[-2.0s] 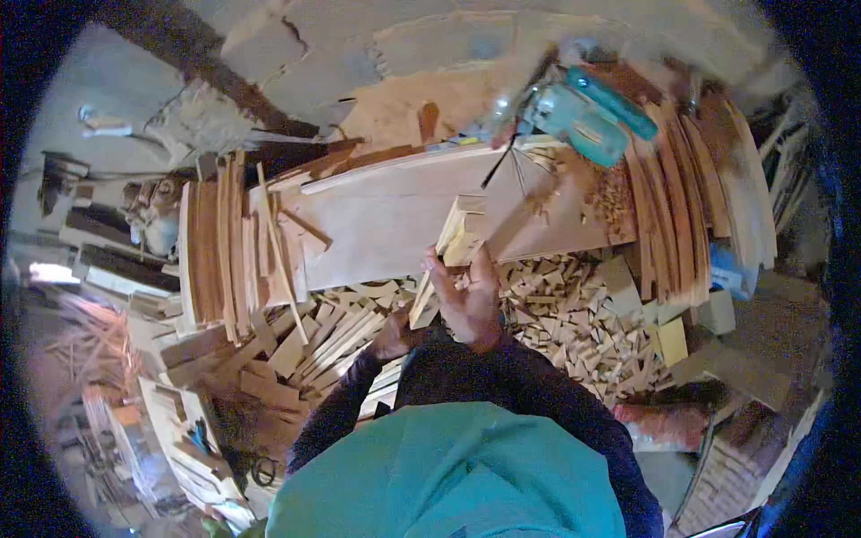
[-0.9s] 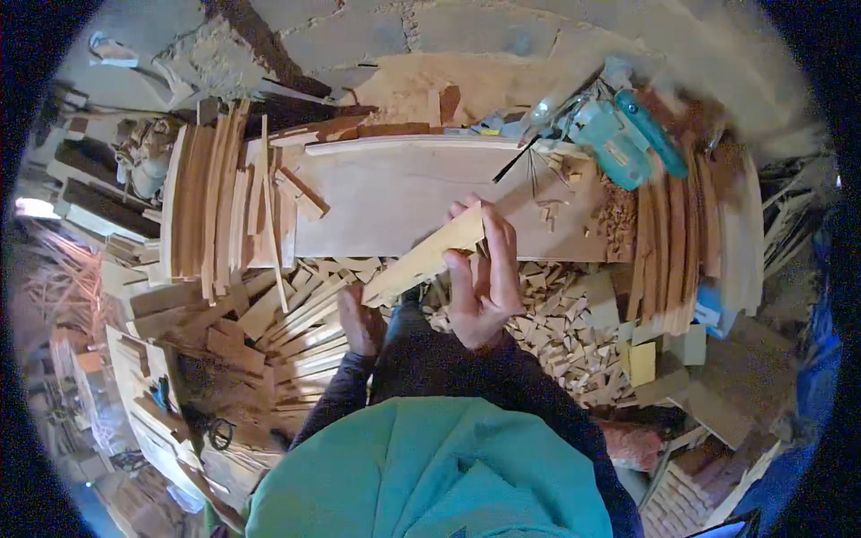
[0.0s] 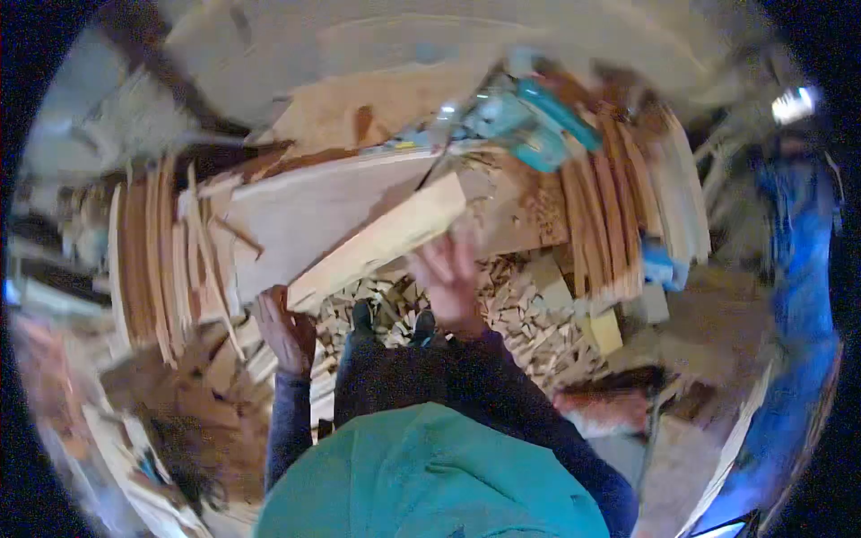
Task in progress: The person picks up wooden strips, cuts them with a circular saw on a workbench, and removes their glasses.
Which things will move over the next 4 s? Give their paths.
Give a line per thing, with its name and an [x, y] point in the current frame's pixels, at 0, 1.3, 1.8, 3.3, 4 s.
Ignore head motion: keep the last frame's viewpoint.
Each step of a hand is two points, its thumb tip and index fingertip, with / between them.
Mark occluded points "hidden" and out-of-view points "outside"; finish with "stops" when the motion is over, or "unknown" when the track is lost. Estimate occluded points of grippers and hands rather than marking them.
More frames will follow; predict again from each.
bundle of wooden strips: [381, 242] [597, 196] [592, 199] hidden hidden
left hand: [290, 318]/[282, 292] [365, 330]/[362, 322] [346, 346]/[343, 338] [166, 323]/[154, 319] [165, 343]/[165, 345]
right hand: [420, 247]/[435, 213] [591, 237]/[616, 226] [585, 257]/[606, 242] [449, 305]/[446, 304] [339, 300]/[340, 293]

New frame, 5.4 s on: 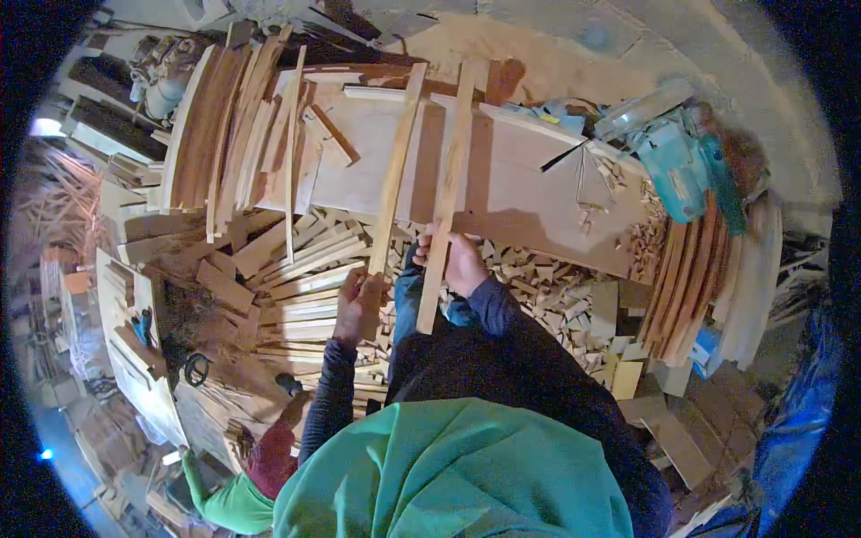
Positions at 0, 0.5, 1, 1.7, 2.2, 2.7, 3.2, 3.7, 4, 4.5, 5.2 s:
wooden strip with dark knots: [396, 175] [399, 188] [394, 185] [387, 189] [389, 187] [387, 188] [386, 203] [383, 194] [383, 193] [385, 186] [414, 182]
long wooden strip: [451, 188] [453, 193] [450, 193] [449, 193] [449, 184] [435, 188] [430, 208] [426, 198] [420, 195] [424, 190] [412, 165]
left hand: [375, 277]/[377, 272] [381, 279]/[384, 274] [377, 276]/[376, 271] [377, 272]/[389, 272] [376, 272]/[386, 274] [373, 271]/[387, 276] [372, 269]/[388, 275] [368, 270]/[384, 273] [368, 270]/[382, 273] [369, 270]/[383, 273] [396, 279]/[384, 250]
right hand: [448, 231]/[428, 233] [449, 234]/[437, 234] [456, 228]/[435, 229] [452, 231]/[433, 231] [448, 230]/[431, 232] [433, 232]/[429, 235] [440, 224]/[421, 228] [425, 231]/[420, 227] [424, 232]/[418, 227] [420, 228]/[416, 224] [405, 227]/[400, 221]

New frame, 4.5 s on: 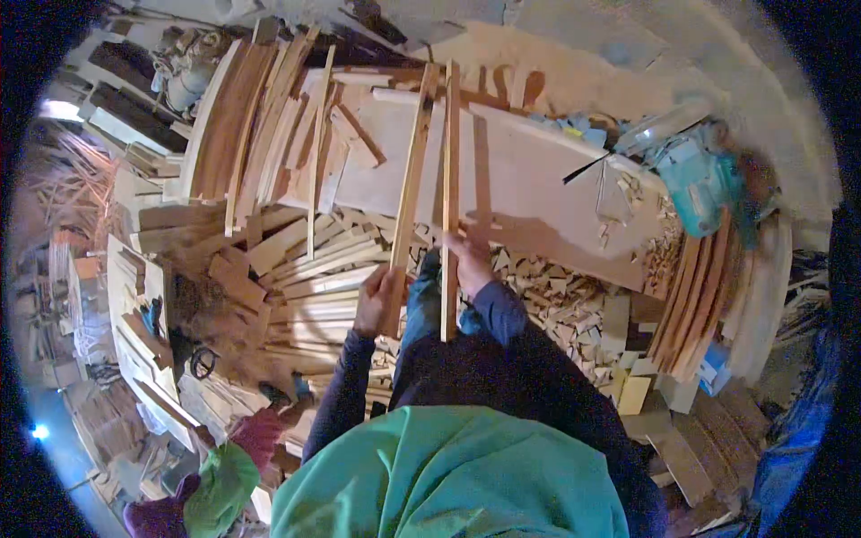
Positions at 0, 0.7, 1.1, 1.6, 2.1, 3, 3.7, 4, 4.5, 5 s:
wooden strip with dark knots: [412, 188] [440, 186] [441, 206] [445, 210] [456, 210] [451, 195] [502, 122] [509, 123] [483, 117] [514, 127]
long wooden strip: [451, 195] [439, 169] [450, 203] [452, 211] [462, 214] [455, 201] [500, 130] [507, 131] [481, 124] [512, 134]
left hand: [392, 271]/[405, 275] [418, 282]/[408, 253] [398, 317]/[393, 293] [384, 315]/[382, 293] [380, 286]/[382, 279] [356, 262]/[363, 233] [390, 126]/[399, 114] [394, 108]/[400, 92] [393, 110]/[401, 98] [490, 136]/[496, 116]
right hand: [446, 232]/[440, 228] [429, 231]/[424, 225] [477, 158]/[448, 162] [489, 163]/[461, 168] [502, 177]/[481, 178] [486, 184]/[471, 182] [542, 151]/[540, 151] [562, 161]/[574, 164] [555, 159]/[556, 154] [590, 175]/[600, 171]

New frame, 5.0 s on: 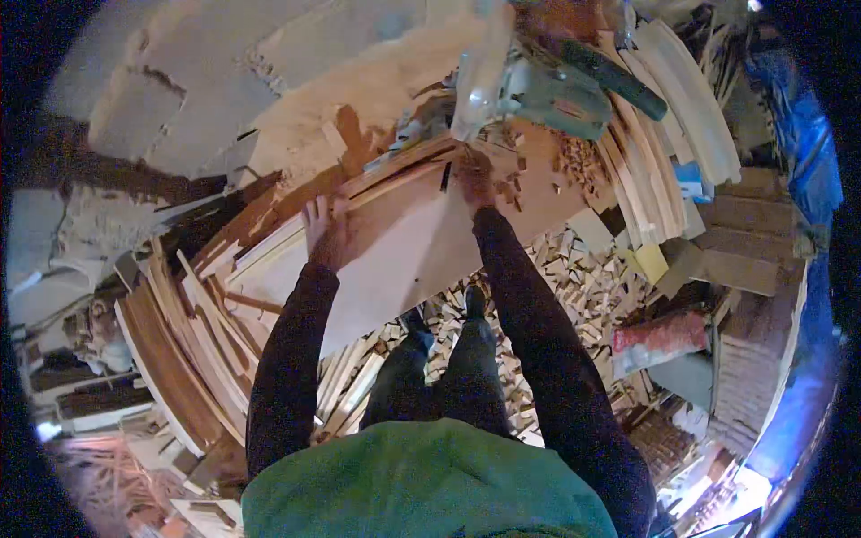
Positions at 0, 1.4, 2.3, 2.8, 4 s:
wooden strip with dark knots: [361, 192] [341, 198] [337, 202] stops
long wooden strip: [365, 199] [344, 206] [341, 210] stops
left hand: [350, 221]/[337, 203] [223, 267]/[217, 266] [216, 278]/[217, 268] [221, 281]/[215, 273] [399, 182]/[387, 153]

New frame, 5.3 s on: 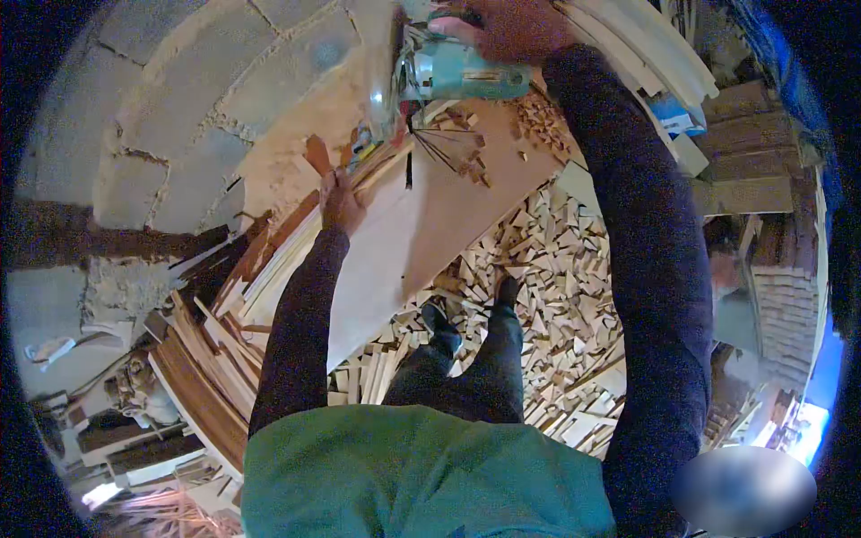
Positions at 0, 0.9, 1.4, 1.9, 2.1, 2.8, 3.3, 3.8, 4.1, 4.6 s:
teal circular miter saw: [455, 65] [459, 101] [455, 93] [445, 68] [443, 63] [454, 65] [459, 64] stops
wooden strip with dark knots: [307, 231] [302, 242] [299, 241] [295, 242] [293, 243] [317, 224] [328, 215] [348, 212] [391, 254] [602, 93]
long wooden strip: [312, 238] [307, 248] [304, 247] [300, 249] [298, 249] [323, 230] [335, 224] [361, 221] [410, 261] [629, 129]
left hand: [361, 190]/[345, 174] [365, 190]/[348, 173] [365, 189]/[346, 173] [365, 190]/[345, 173] [349, 200]/[330, 181] [285, 291]/[271, 279] [282, 304]/[269, 288] [292, 306]/[280, 288] [335, 367]/[329, 352] [579, 264]/[570, 222]
right hand: [444, 31]/[450, 15] [441, 148]/[478, 114] [470, 137]/[478, 100] [490, 53]/[472, 28] [492, 51]/[465, 20] [496, 52]/[461, 15] [494, 46]/[456, 11] [540, 145]/[562, 107] [508, 305]/[494, 296] [592, 182]/[598, 178]

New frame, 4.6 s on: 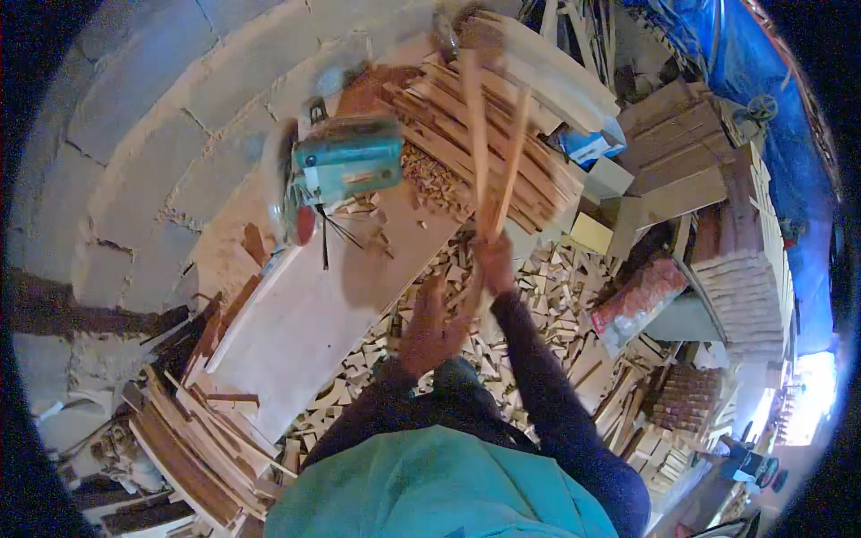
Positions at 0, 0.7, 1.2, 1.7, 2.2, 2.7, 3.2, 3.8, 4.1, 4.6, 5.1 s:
wooden strip with dark knots: [478, 155] [469, 130] hidden hidden hidden hidden hidden hidden hidden hidden hidden
long wooden strip: [509, 182] [483, 124] hidden hidden hidden hidden hidden hidden hidden hidden hidden
long wooden strip: hidden hidden hidden hidden [186, 452] [196, 451] [197, 458] [256, 403] stops
long wooden strip: hidden hidden hidden hidden [187, 446] [198, 444] [199, 453] [262, 396] [265, 393] [279, 382] [271, 383]
flat wooden slat: hidden hidden hidden hidden [179, 446] [189, 441] [195, 445] [205, 440] stops
left hand: [458, 319]/[442, 286] [371, 421]/[361, 414] [329, 441]/[315, 440] [239, 493]/[230, 496] [231, 482]/[226, 486] [241, 466]/[241, 466] [238, 477]/[247, 475] [299, 454]/[313, 448] [311, 449]/[316, 442] [301, 447]/[316, 431] [306, 449]/[310, 444]
right hand: [477, 240]/[484, 235] [505, 152]/[499, 127] [475, 146]/[475, 127] [434, 332]/[428, 317] [387, 356]/[390, 352] [364, 373]/[364, 365] [361, 382]/[359, 375] [290, 410]/[293, 407] [275, 420]/[283, 420] [283, 402]/[287, 388] [278, 396]/[279, 398]

